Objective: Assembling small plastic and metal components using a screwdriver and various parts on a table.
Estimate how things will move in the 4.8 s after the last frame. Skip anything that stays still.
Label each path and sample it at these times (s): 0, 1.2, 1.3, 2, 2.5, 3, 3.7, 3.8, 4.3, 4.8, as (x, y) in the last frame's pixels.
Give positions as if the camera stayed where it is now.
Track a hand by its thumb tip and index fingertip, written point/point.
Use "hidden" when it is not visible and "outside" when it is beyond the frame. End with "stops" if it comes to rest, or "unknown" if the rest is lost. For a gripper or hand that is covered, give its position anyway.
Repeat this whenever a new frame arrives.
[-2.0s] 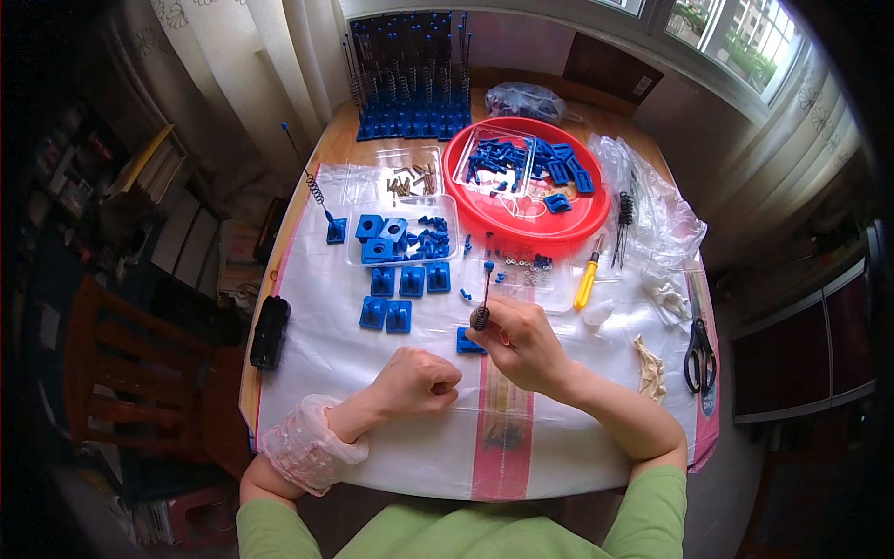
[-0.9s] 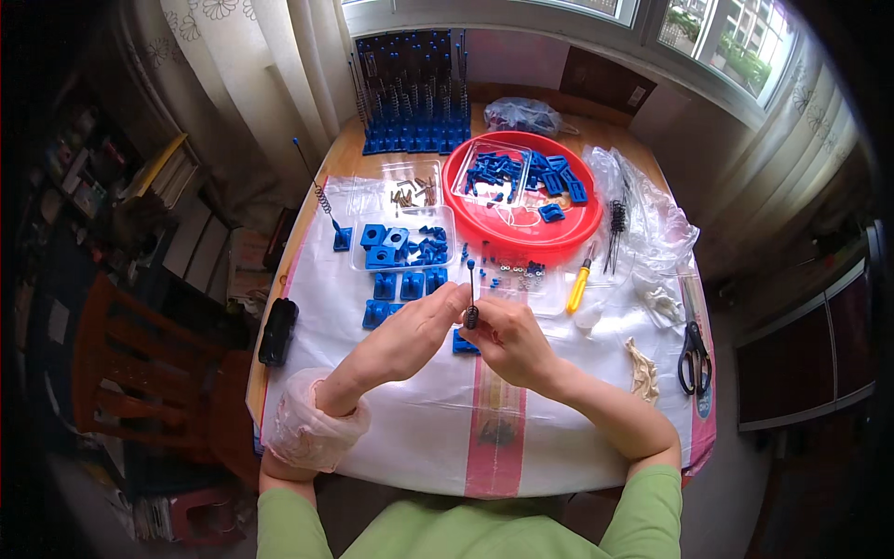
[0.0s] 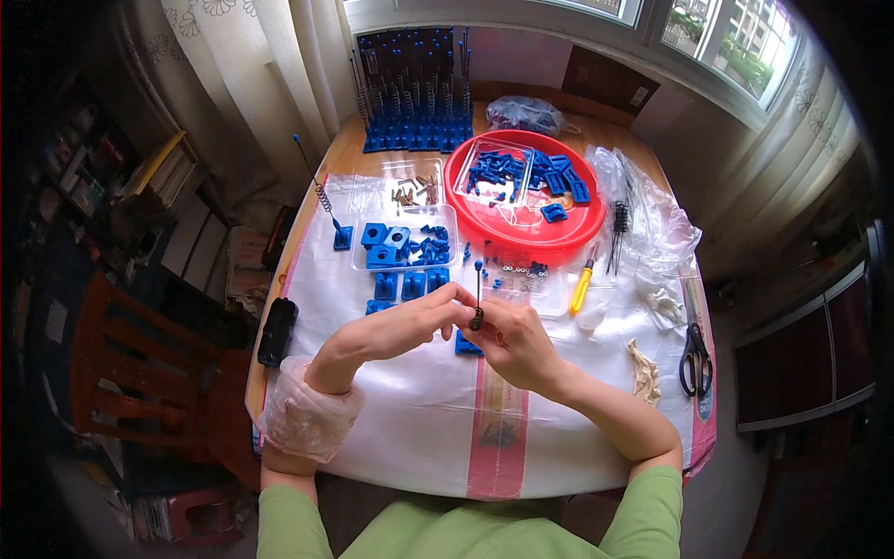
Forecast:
left hand: (476, 306)/(473, 315) (469, 305)/(478, 310) (469, 304)/(479, 310) (464, 307)/(478, 316) (473, 300)/(477, 317) (473, 300)/(476, 319) (476, 302)/(477, 318) (475, 303)/(476, 317) (473, 345)/(468, 312) (477, 338)/(471, 317)
right hand: (470, 332)/(478, 327) (595, 310)/(605, 288) (643, 303)/(654, 287) (607, 341)/(620, 336) (482, 342)/(485, 329) (481, 334)/(480, 323) stops

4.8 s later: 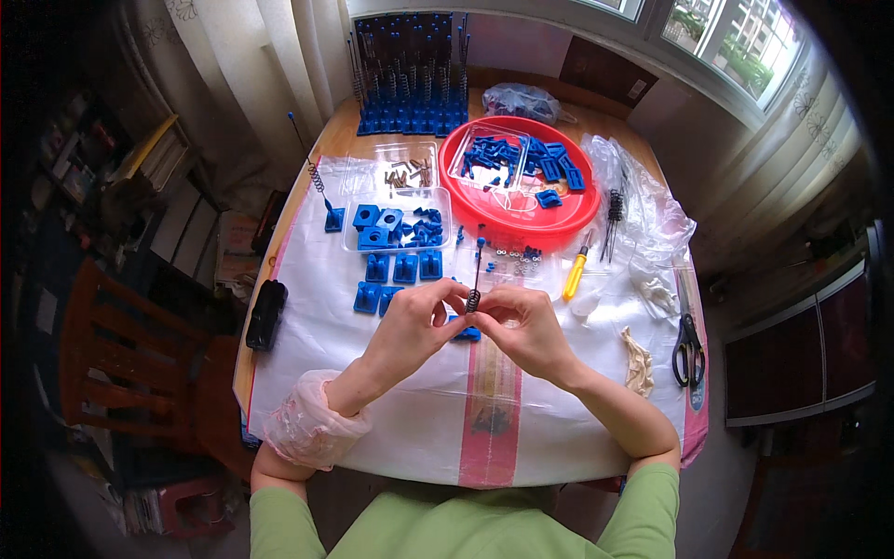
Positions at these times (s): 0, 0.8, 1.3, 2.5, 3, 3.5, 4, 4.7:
small white glue bottle: (585, 305) (585, 305) (585, 305) (585, 305) (586, 305) (610, 309) (622, 309) (587, 337)
left hand: (470, 321)/(465, 300) (467, 320)/(477, 281) (468, 319)/(475, 298) stops
right hand: (476, 315)/(470, 309) (472, 313)/(467, 308) (465, 315)/(486, 311) (620, 342)/(624, 320) (582, 315)/(593, 296) (614, 307)/(610, 302) (629, 300)/(629, 302) (579, 334)/(584, 338)

